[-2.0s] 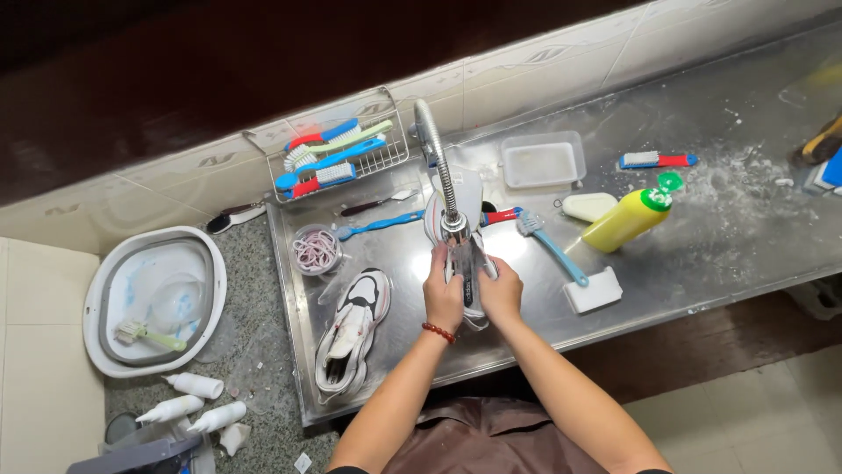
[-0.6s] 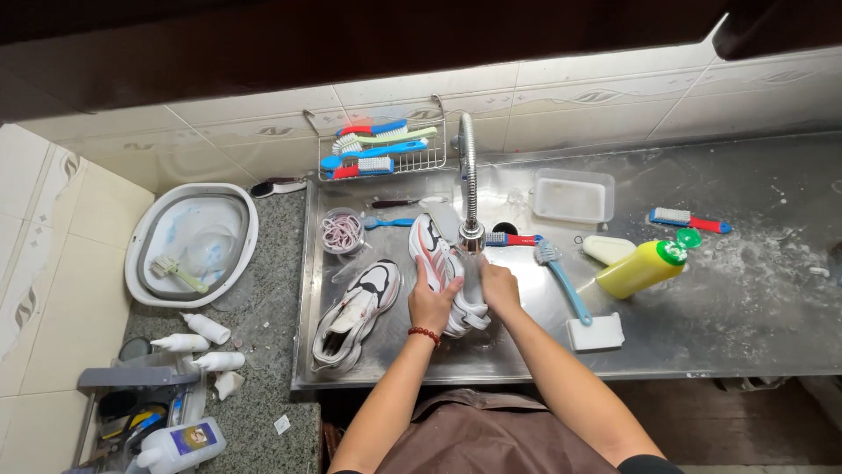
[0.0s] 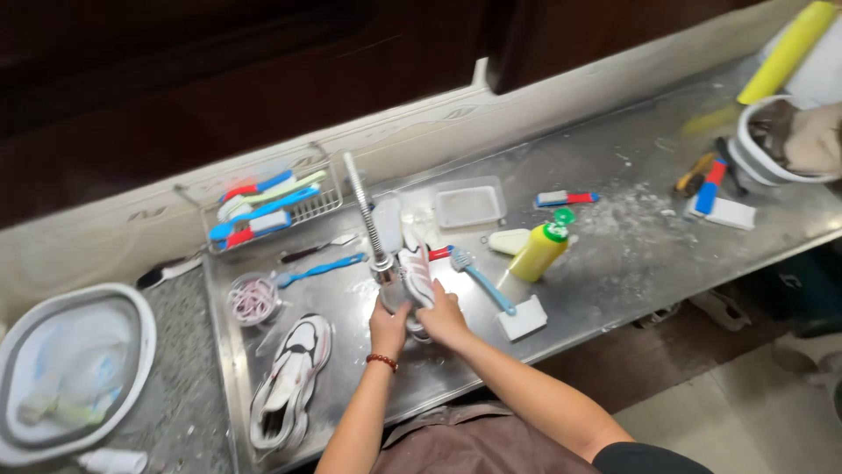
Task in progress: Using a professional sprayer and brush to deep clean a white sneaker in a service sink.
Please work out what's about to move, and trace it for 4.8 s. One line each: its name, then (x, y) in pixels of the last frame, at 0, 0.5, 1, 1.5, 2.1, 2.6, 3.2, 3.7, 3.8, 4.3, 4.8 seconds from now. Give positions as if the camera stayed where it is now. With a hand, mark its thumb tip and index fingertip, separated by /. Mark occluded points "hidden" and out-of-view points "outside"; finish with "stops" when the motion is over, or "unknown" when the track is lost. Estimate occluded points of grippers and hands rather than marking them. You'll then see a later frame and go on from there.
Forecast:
white sneaker with pink stripes and black trim: (413, 274) (430, 273) (430, 268) (436, 278) (421, 265) (395, 289) (381, 282) (395, 306) (393, 306) (392, 316) (396, 315)
left hand: (400, 298)/(389, 285) (408, 293)/(413, 285) (407, 291)/(404, 294) (395, 280)/(398, 284) (412, 299)/(407, 290) (417, 297)/(372, 279) (395, 317)/(359, 297) (368, 305)/(382, 293) (371, 302)/(388, 290) (374, 308)/(394, 312) (377, 309)/(392, 314)
right hand: (420, 312)/(435, 278) (450, 294)/(440, 289) (462, 285)/(445, 284) (461, 288)/(442, 292) (427, 289)/(434, 276) (406, 308)/(409, 303) (413, 302)/(417, 302) (416, 305)/(423, 298) (413, 306)/(420, 292) (405, 318)/(392, 316) (386, 300)/(379, 303)

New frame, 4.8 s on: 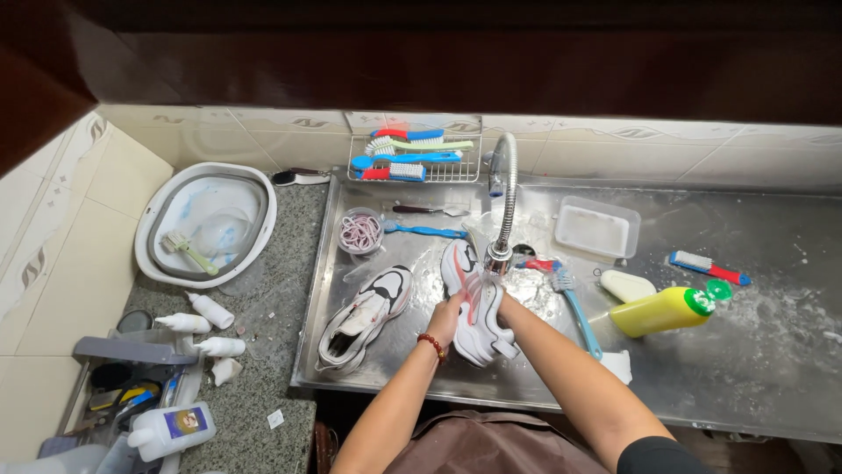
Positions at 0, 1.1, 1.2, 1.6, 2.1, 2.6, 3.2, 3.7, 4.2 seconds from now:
white sneaker with pink stripes and black trim: (472, 302) (464, 293) (462, 294) (466, 297) (506, 318) (484, 324) (495, 312) (483, 313) (507, 318)
left hand: (461, 289)/(470, 300) (460, 300)/(458, 288) (462, 309)/(462, 294) (471, 316)/(469, 299) (482, 297)/(469, 259) (464, 321)/(448, 290) (482, 345)/(463, 309) (469, 349)/(446, 317) (492, 361)/(474, 331)
right hand: (466, 282)/(458, 282) (501, 260)/(469, 269) (503, 259)/(465, 271) (491, 265)/(469, 278) (508, 282)/(509, 294) (484, 283)/(486, 275) (525, 275)/(518, 273) (521, 270)/(513, 252) (539, 279)/(530, 262)

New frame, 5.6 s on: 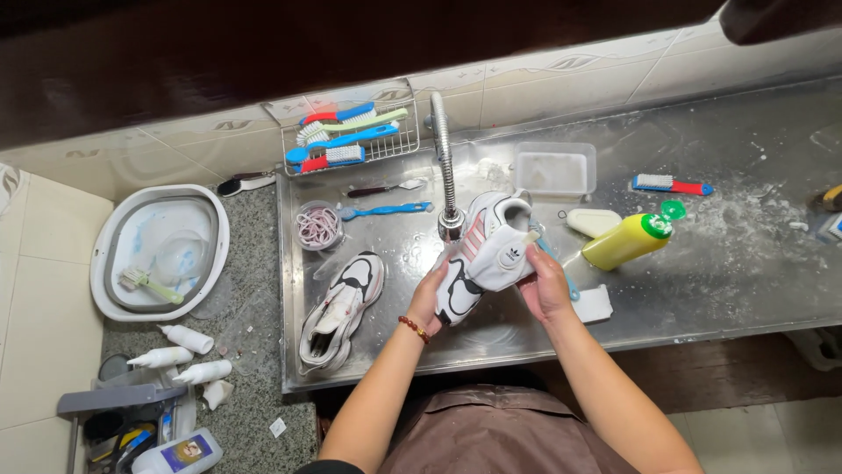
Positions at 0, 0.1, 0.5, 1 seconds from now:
white sneaker with pink stripes and black trim: (483, 254) (484, 253) (487, 252) (458, 286)
left hand: (446, 267)/(452, 253) (446, 259)/(466, 256) (450, 266)/(451, 248) (427, 312)/(423, 282)
right hand: (531, 245)/(514, 236) (538, 246)/(520, 235) (545, 244)/(518, 241) (501, 250)/(492, 246)

